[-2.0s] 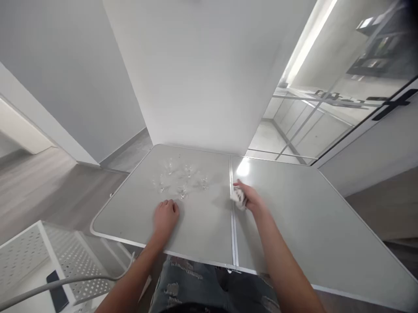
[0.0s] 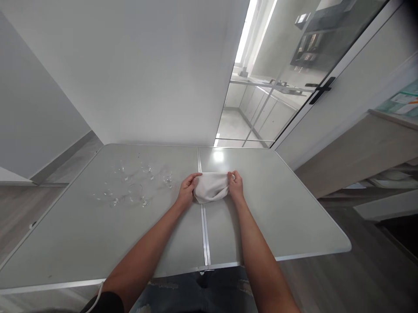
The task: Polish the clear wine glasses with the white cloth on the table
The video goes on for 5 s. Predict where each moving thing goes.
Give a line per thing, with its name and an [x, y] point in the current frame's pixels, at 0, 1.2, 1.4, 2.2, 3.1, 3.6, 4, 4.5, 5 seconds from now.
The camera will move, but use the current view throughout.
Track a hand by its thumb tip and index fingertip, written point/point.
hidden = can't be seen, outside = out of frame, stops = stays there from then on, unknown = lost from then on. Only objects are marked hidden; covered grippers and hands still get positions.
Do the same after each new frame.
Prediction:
white cloth: [211, 187] [206, 179] [212, 179] [220, 173] [212, 180] [209, 185] stops
clear wine glass: [167, 177] [167, 177] [167, 177] [175, 176] [198, 183] [202, 187] [202, 189] [204, 184] [205, 186]
left hand: [198, 179]/[201, 176] [208, 188]/[209, 182] [208, 191]/[212, 181] [186, 175]/[171, 166] [204, 187]/[203, 176] [207, 194]/[206, 180] [201, 191]/[208, 184] [205, 190]/[205, 178] [206, 191]/[207, 178]
right hand: [229, 171]/[231, 178] [208, 178]/[206, 180] [211, 178]/[213, 174] [223, 173]/[224, 171] [214, 183]/[214, 179] [214, 182]/[211, 175] [215, 180]/[209, 178] [216, 177]/[213, 173] [218, 177]/[214, 172]

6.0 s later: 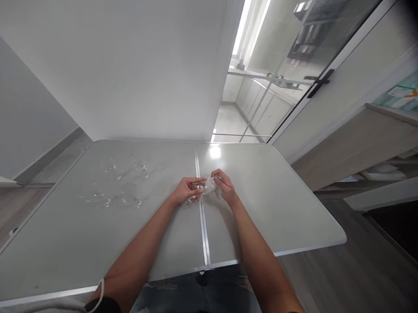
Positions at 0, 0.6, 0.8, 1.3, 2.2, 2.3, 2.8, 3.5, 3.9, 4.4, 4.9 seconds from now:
white cloth: [211, 185] [214, 183] [221, 176] [196, 180] [213, 179] [214, 175] [211, 175] [197, 172] [208, 169] [210, 179] [210, 176]
clear wine glass: [202, 188] [204, 187] [207, 184] [197, 188] [206, 186] [208, 185] [203, 181] [196, 180] [200, 176] [204, 184] [203, 183]
left hand: [203, 192]/[207, 178] [205, 190]/[207, 182] [204, 188]/[205, 191] [202, 185]/[199, 188] [205, 193]/[199, 199] [204, 193]/[198, 199] [201, 184]/[195, 192] [191, 181]/[188, 186] [192, 179]/[190, 188] [201, 190]/[196, 196] [200, 191]/[194, 195]
right hand: [216, 176]/[213, 179] [219, 174]/[216, 177] [228, 169]/[225, 164] [203, 187]/[192, 180] [220, 168]/[212, 169] [221, 169]/[211, 170] [217, 176]/[213, 170] [201, 186]/[194, 178] [217, 174]/[212, 168] [218, 169]/[213, 171] [212, 185]/[205, 180]

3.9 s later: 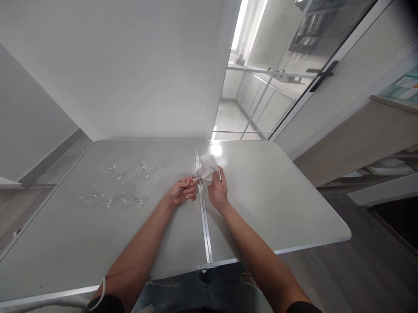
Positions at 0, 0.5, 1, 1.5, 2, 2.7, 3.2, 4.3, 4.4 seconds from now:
white cloth: [208, 168] [210, 178] [210, 175] [198, 176] [197, 175] [204, 185] [199, 185] [202, 188] [199, 182]
clear wine glass: [200, 176] [204, 183] [204, 182] [196, 182] [190, 165] [198, 171] [191, 172] stops
left hand: [193, 178]/[191, 187] [201, 189]/[197, 196] [201, 190]/[194, 195] [199, 183]/[198, 187] [195, 174]/[197, 168] [193, 174]/[200, 166] [189, 176]/[194, 165] stops
right hand: [218, 172]/[212, 167] [218, 168]/[213, 169] [212, 184]/[205, 179] [205, 186]/[196, 180] [206, 177]/[199, 174] [203, 184]/[202, 178] [198, 185]/[199, 180] [201, 182]/[201, 180] [199, 185]/[201, 183]

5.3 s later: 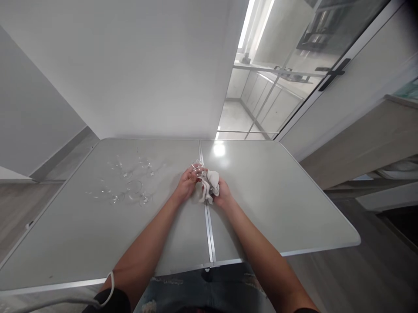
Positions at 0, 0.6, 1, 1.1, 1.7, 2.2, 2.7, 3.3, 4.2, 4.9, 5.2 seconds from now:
white cloth: [210, 186] [209, 175] [213, 178] [214, 176] [208, 177] [207, 178] [204, 181] [207, 179] [211, 193] [243, 182] [240, 181]
clear wine glass: [197, 171] [191, 169] [194, 171] [192, 169] [192, 172] [189, 171] [186, 171] [189, 171] [202, 179] [252, 167] [245, 166]
left hand: [197, 174]/[202, 166] [190, 169]/[185, 162] [198, 173]/[192, 167] [198, 174]/[191, 167] [203, 175]/[191, 169] [199, 173]/[186, 168] [196, 171]/[184, 168] [198, 172]/[186, 167] [209, 183]/[203, 175] [202, 181]/[202, 176] [201, 187]/[206, 186]
right hand: [211, 174]/[209, 177] [217, 171]/[215, 171] [217, 171]/[218, 171] [220, 171]/[220, 172] [208, 174]/[208, 171] [207, 176]/[206, 173] [208, 178]/[208, 176] [210, 177]/[209, 174] [205, 184]/[204, 183] [244, 170]/[245, 173] [240, 169]/[242, 171]

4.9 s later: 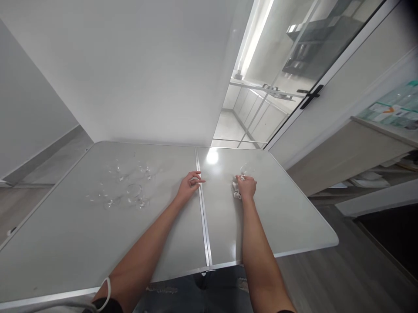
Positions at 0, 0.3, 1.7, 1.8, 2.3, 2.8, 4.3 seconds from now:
white cloth: [237, 188] [234, 187] [187, 195] [198, 191] [205, 182] [211, 178] [209, 181]
clear wine glass: [245, 173] [238, 172] [233, 169] stops
clear wine glass: [136, 197] [136, 197] [177, 185] [187, 175] [188, 173] [196, 175] [198, 177]
left hand: [200, 185]/[200, 181] [199, 191]/[203, 190] [195, 179]/[197, 174] [195, 180]/[194, 168] [188, 172]/[190, 166] [197, 178]/[194, 170] [198, 177]/[197, 174]
right hand: [238, 176]/[239, 179] [234, 175]/[235, 177] [184, 175]/[185, 180] [203, 169]/[201, 175] [213, 176]/[216, 172] [213, 177]/[213, 167] [213, 176]/[210, 169]

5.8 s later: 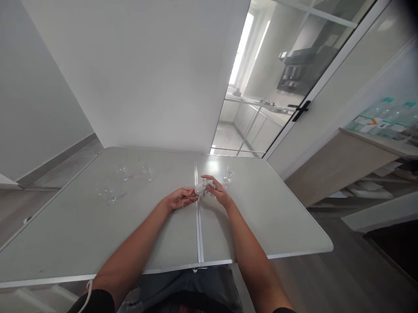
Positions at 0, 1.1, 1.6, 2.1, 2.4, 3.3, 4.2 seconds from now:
white cloth: [204, 187] [214, 180] [196, 177] [200, 176] [203, 176] [206, 180] [199, 187]
clear wine glass: [198, 190] [204, 185] [194, 184] [203, 185] [195, 178] [198, 175] [200, 176]
left hand: [195, 191]/[197, 196] [201, 190]/[198, 195] [193, 187]/[192, 189] [202, 191]/[198, 192] [192, 181]/[191, 189] [196, 182]/[195, 187] [192, 182]/[192, 181]
right hand: [208, 185]/[202, 177] [216, 176]/[216, 168] [200, 191]/[193, 184] unknown

